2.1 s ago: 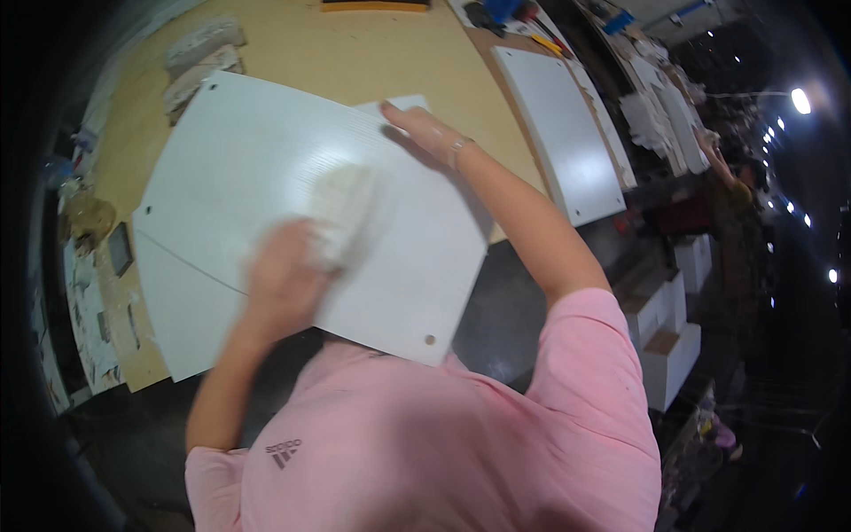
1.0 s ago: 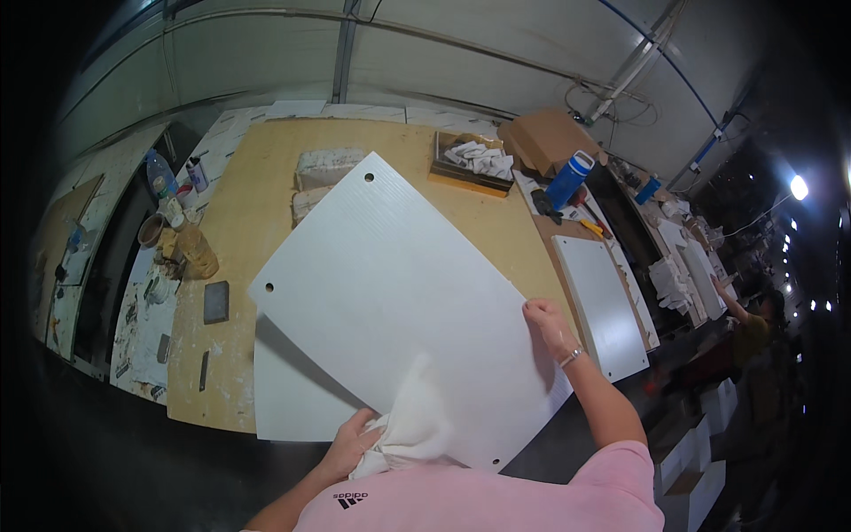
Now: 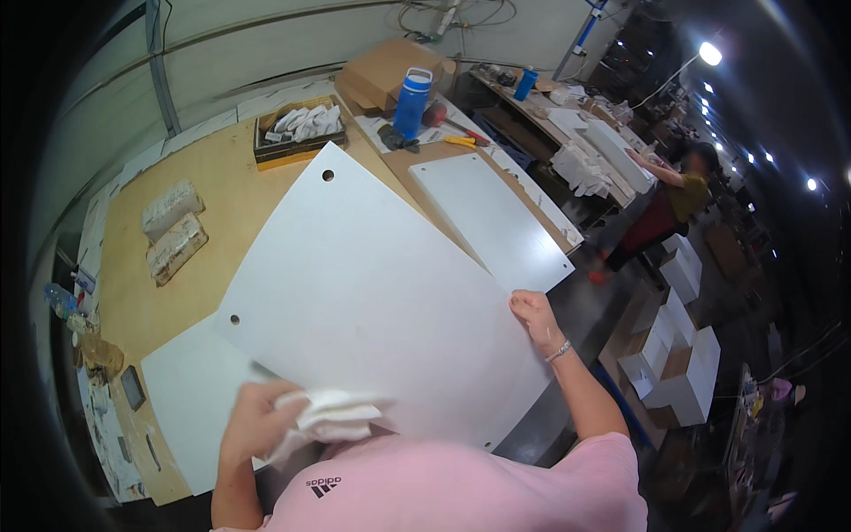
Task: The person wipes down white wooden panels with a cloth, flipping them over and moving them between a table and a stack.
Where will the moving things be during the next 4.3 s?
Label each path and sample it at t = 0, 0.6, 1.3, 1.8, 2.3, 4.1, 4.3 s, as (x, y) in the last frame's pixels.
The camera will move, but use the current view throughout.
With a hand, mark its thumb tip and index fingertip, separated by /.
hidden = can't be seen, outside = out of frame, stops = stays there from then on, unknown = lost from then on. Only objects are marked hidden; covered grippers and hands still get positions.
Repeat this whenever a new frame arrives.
white wiping cloth: (332, 415) (215, 227) (299, 296) (303, 288) (303, 290) (263, 334) (265, 333)
white wooden panel with corner holes: (379, 303) (384, 281) (469, 250) (489, 227) (484, 231) (491, 218) (497, 222)
left hand: (306, 402)/(309, 395) (209, 229)/(205, 213) (302, 329)/(301, 315) (314, 335)/(312, 320) (319, 335)/(314, 320) (254, 377)/(250, 355) (252, 375)/(251, 354)
right hand: (509, 298)/(519, 317) (493, 259)/(502, 274) (547, 252)/(543, 261) (545, 213)/(547, 225) (529, 212)/(529, 214) (510, 284)/(528, 268) (504, 292)/(523, 276)

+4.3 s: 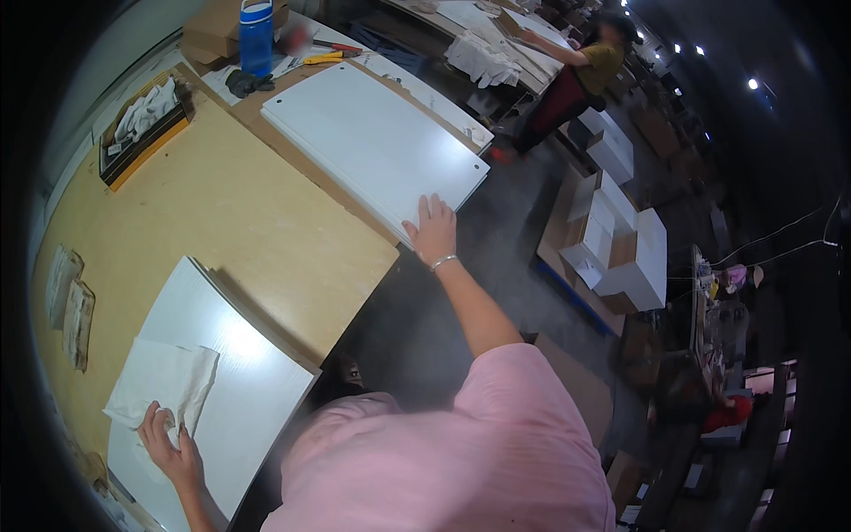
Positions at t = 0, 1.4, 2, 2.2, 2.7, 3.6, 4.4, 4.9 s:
white wiping cloth: (165, 383) (126, 318) hidden (182, 430) (114, 456) stops
white wooden panel with corner holes: (375, 142) (346, 156) stops
white wooden panel with corner holes: (213, 388) (199, 403) (193, 413) stops
left hand: (177, 432)/(164, 413) (159, 344)/(154, 323) (128, 507)/(118, 500) (196, 465)/(180, 450) (135, 471)/(118, 465) stops
right hand: (406, 223)/(426, 197) (303, 343)/(285, 321) (303, 336)/(286, 316) (309, 329)/(294, 309) stops

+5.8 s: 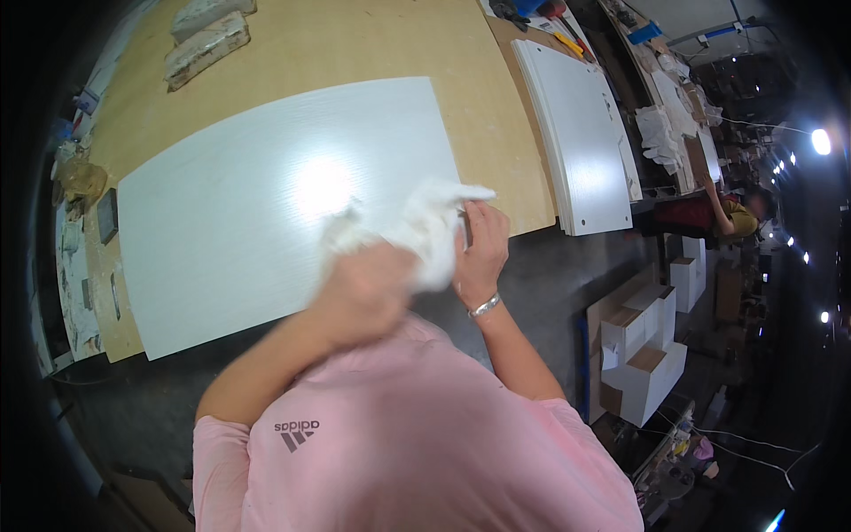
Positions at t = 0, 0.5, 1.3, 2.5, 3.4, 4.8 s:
white wiping cloth: (406, 233) (243, 136) (248, 128) stops
left hand: (374, 273)/(389, 247) (228, 176)/(224, 161) stops
right hand: (457, 227)/(466, 201) (410, 247)/(416, 240) (409, 251)/(413, 242) stops

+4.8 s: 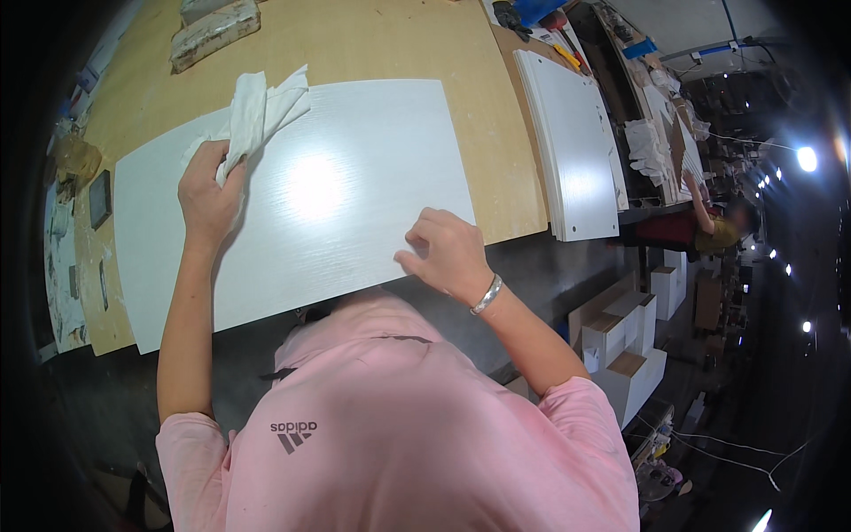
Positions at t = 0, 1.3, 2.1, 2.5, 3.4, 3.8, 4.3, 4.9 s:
white wiping cloth: (255, 120) (362, 85) (120, 159) (396, 223) (297, 187) (407, 187) (377, 230) (91, 287)
white wooden panel with corner holes: (295, 203) (295, 202) (292, 198) (280, 202) (250, 222) (249, 222) (262, 206) (276, 203)
left hand: (237, 163)/(233, 148) (349, 126)/(348, 102) (120, 202)/(110, 193) (373, 293)/(384, 257) (210, 212)/(199, 190) (199, 217)/(191, 206) (377, 254)/(361, 177) (112, 286)/(97, 271)
right hand: (409, 248)/(418, 246) (463, 221)/(466, 202) (469, 223)/(466, 207) (471, 223)/(468, 206) (278, 287)/(250, 210) (418, 266)/(397, 252) (397, 217)/(407, 154) (352, 298)/(335, 229)

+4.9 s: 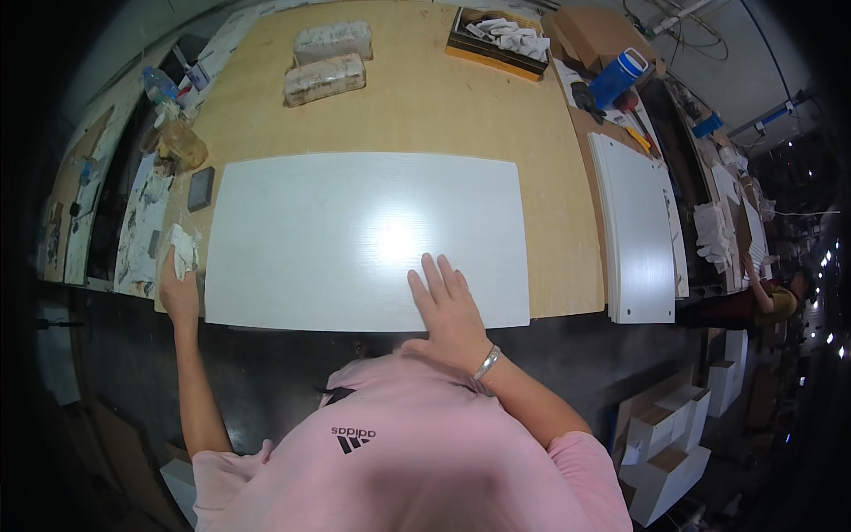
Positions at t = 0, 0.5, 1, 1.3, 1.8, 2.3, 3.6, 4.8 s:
white wiping cloth: (182, 250) (247, 178) (165, 247) (298, 212) (228, 158) (496, 337) (402, 325) (548, 297)
white wooden panel with corner holes: (370, 242) (382, 262) (385, 227) (404, 192) (392, 232) (383, 220) (406, 241) (622, 242)
left hand: (204, 258)/(192, 241) (270, 192)/(259, 169) (161, 247)/(158, 239) (304, 249)/(289, 213) (239, 174)/(228, 157) (474, 361)/(495, 342) (374, 365)/(384, 345) (545, 299)/(541, 276)
right hand: (417, 336)/(417, 274) (432, 332)/(419, 300) (455, 262)/(463, 249) (486, 135)/(515, 140) (475, 188)/(488, 211) (487, 177)/(495, 212) (471, 185)/(483, 213) (674, 259)/(667, 268)

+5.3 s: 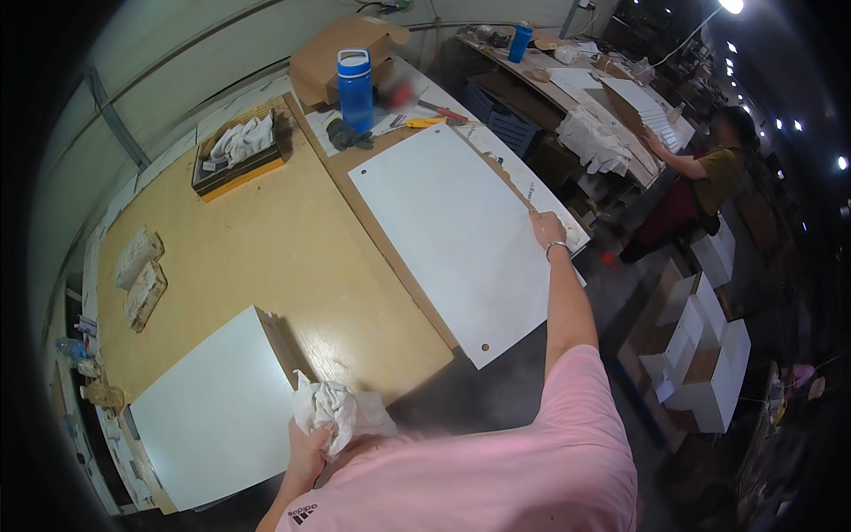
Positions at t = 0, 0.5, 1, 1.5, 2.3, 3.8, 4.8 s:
white wiping cloth: (335, 410) (261, 387) (137, 409) (134, 398) (276, 461) (347, 407) (103, 453)
white wooden panel with corner holes: (455, 237) (445, 238) (291, 332) stops
white wooden panel with corner holes: (215, 410) (215, 410) (207, 428) (196, 439) (195, 445) (214, 450) (130, 445)
left hand: (330, 428)/(326, 400) (261, 425)/(242, 396) (151, 405)/(143, 398) (144, 402)/(132, 392) (283, 480)/(269, 444) (356, 433)/(367, 415) (112, 477)/(105, 470)
right hand: (531, 210)/(537, 223) (427, 271)/(433, 265) (305, 419)/(304, 380) (296, 426)/(287, 389) (395, 377)/(397, 358) (309, 490)/(288, 468) (151, 416)/(153, 406)

